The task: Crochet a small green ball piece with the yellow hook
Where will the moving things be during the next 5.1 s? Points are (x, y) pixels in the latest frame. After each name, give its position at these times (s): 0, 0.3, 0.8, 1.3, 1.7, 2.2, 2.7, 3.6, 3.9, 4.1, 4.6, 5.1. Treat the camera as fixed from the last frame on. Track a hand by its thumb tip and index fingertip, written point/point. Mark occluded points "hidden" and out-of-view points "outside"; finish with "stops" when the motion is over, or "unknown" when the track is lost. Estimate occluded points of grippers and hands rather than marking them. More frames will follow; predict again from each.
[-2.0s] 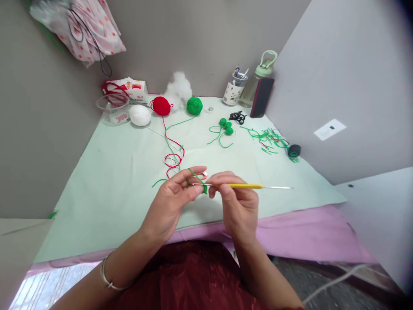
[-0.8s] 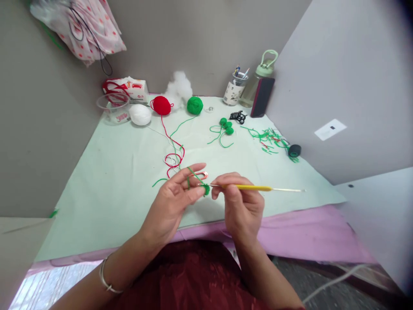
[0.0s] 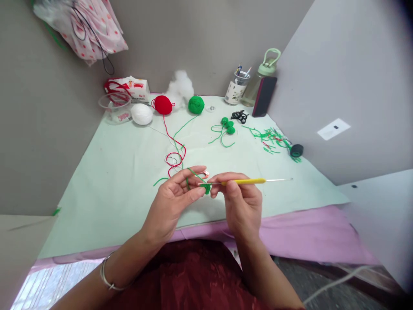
yellow crochet hook: (245, 182) (252, 189) (248, 209) (227, 221) (246, 187) (246, 207) (250, 183) (252, 188) (232, 220) (260, 202) (262, 186) (253, 192)
small green crochet piece: (206, 188) (203, 189) (202, 187) (203, 183) (206, 188) (202, 188) (207, 191) (201, 187) (198, 189) (195, 190) (193, 198) (200, 201)
left hand: (208, 187)/(206, 169) (205, 185)/(202, 170) (206, 183)/(208, 170) (208, 182)/(208, 169) (210, 187)/(208, 171) (203, 185)/(202, 173) (208, 187)/(205, 170) (203, 182)/(202, 166) (207, 185)/(204, 165) (204, 185)/(206, 171) (201, 196)/(199, 181) (207, 203)/(206, 180)
right hand: (226, 180)/(216, 179) (229, 186)/(217, 183) (221, 194)/(210, 187) (213, 194)/(204, 188) (223, 182)/(214, 180) (221, 196)/(210, 187) (234, 183)/(223, 182) (230, 185)/(217, 183) (209, 195)/(198, 188) (224, 191)/(214, 187) (241, 183)/(226, 187) (227, 190)/(213, 191)

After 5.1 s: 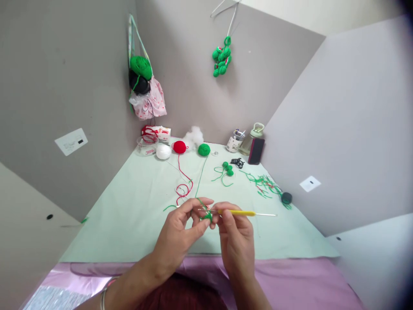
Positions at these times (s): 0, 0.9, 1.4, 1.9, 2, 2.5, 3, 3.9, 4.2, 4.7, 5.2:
yellow crochet hook: (239, 213) (212, 196) (214, 204) (205, 194) (204, 194) (236, 218) (242, 219) (255, 222) (251, 224) (253, 226) (251, 230)
small green crochet piece: (208, 217) (190, 201) (189, 207) (181, 202) (180, 201) (210, 223) (213, 220) stops
left hand: (212, 218)/(213, 204) (196, 190)/(186, 195) (195, 196)/(188, 202) (186, 193)/(180, 197) (187, 193)/(181, 196) (216, 209)/(214, 215) (218, 214)/(215, 204) (217, 214)/(216, 210) (218, 214)/(214, 212) stops

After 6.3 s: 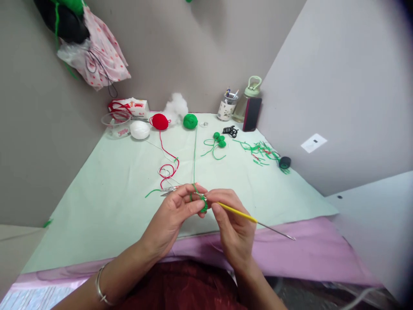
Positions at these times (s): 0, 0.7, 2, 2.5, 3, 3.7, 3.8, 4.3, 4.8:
yellow crochet hook: (237, 213) (242, 212) (244, 202) (240, 198) (247, 204) (252, 203) (252, 206) (235, 202) (232, 203)
left hand: (208, 199)/(207, 193) (218, 205)/(213, 184) (211, 199)/(208, 181) (215, 201)/(212, 185) (210, 197)/(211, 183) (206, 198)/(207, 186) (204, 200)/(205, 187) (202, 204)/(200, 184) (203, 204)/(197, 178)
right hand: (214, 203)/(206, 199) (218, 203)/(210, 199) (224, 198)/(218, 196) (222, 195)/(216, 194) (226, 201)/(218, 200) (234, 200)/(223, 201) (232, 203)/(220, 203) (215, 198)/(206, 200) (213, 198)/(207, 197)

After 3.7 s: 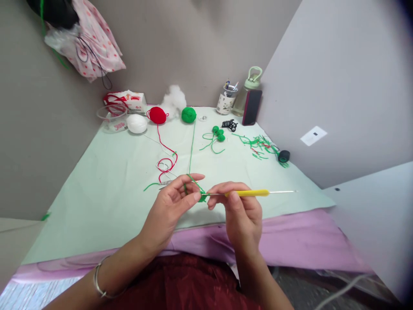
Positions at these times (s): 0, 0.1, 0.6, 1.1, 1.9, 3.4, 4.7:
yellow crochet hook: (248, 193) (249, 197) (232, 193) (229, 194) (238, 210) (227, 190) (205, 228)
small green crochet piece: (203, 197) (201, 198) (197, 198) (198, 196) (194, 196) (194, 190) (194, 191)
left hand: (203, 190)/(204, 178) (200, 191)/(202, 179) (199, 195)/(197, 176) (199, 195)/(194, 170) (196, 195)/(191, 174) (196, 190)/(196, 172) (195, 189)/(197, 174)
right hand: (231, 191)/(219, 192) (228, 194)/(217, 194) (211, 190)/(203, 191) (210, 189)/(204, 188) (211, 203)/(200, 200) (206, 185)/(198, 184) (199, 201)/(187, 194)

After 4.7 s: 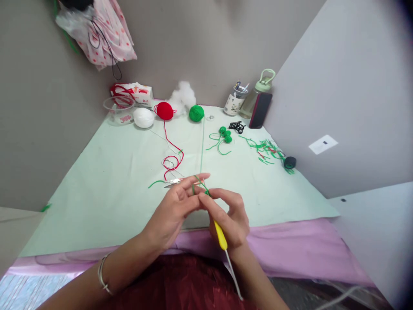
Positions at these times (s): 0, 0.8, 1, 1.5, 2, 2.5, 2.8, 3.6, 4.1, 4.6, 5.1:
yellow crochet hook: (220, 234) (251, 197) (240, 198) (244, 200) (246, 193) (250, 189) (259, 206) (224, 235) (242, 205) (258, 194) (255, 199)
left hand: (211, 191)/(210, 175) (205, 186)/(206, 177) (210, 190)/(210, 177) (213, 190)/(210, 171) (211, 193)/(213, 179) (208, 192)/(210, 178) (208, 191)/(210, 177) (212, 191)/(212, 178) (213, 192)/(211, 174) (202, 185)/(203, 174) (206, 189)/(203, 187)
right hand: (211, 204)/(202, 197) (225, 191)/(217, 187) (220, 190)/(211, 190) (221, 192)/(213, 190) (228, 188)/(219, 191) (236, 188)/(225, 189) (235, 199)/(223, 196) (213, 203)/(205, 197) (217, 195)/(210, 189) (242, 189)/(233, 189) (233, 192)/(224, 191)

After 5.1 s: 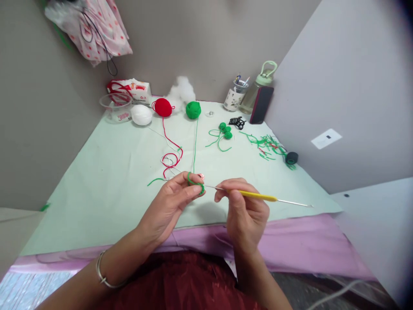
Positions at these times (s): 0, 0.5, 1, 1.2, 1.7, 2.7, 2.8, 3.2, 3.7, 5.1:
yellow crochet hook: (255, 195) (255, 196) (255, 201) (256, 203) (255, 201) (252, 201) (252, 201) (244, 202) (254, 193) (245, 196)
small green crochet piece: (201, 189) (203, 190) (201, 191) (202, 192) (204, 193) (206, 195) (207, 196) (210, 197) (207, 196) (211, 196)
left hand: (204, 186)/(201, 184) (206, 186)/(202, 185) (205, 183)/(203, 187) (206, 185)/(203, 189) (209, 189)/(205, 182) (211, 193)/(206, 190) (211, 194)/(205, 187) (213, 195)/(202, 165) (207, 190)/(205, 171) (213, 192)/(209, 170)
right hand: (232, 189)/(222, 187) (231, 189)/(222, 188) (229, 193)/(221, 191) (227, 194)/(219, 192) (230, 194)/(220, 193) (228, 193)/(219, 193) (228, 193)/(220, 193) (222, 194)/(212, 193) (234, 191)/(222, 190) (222, 189)/(213, 188)

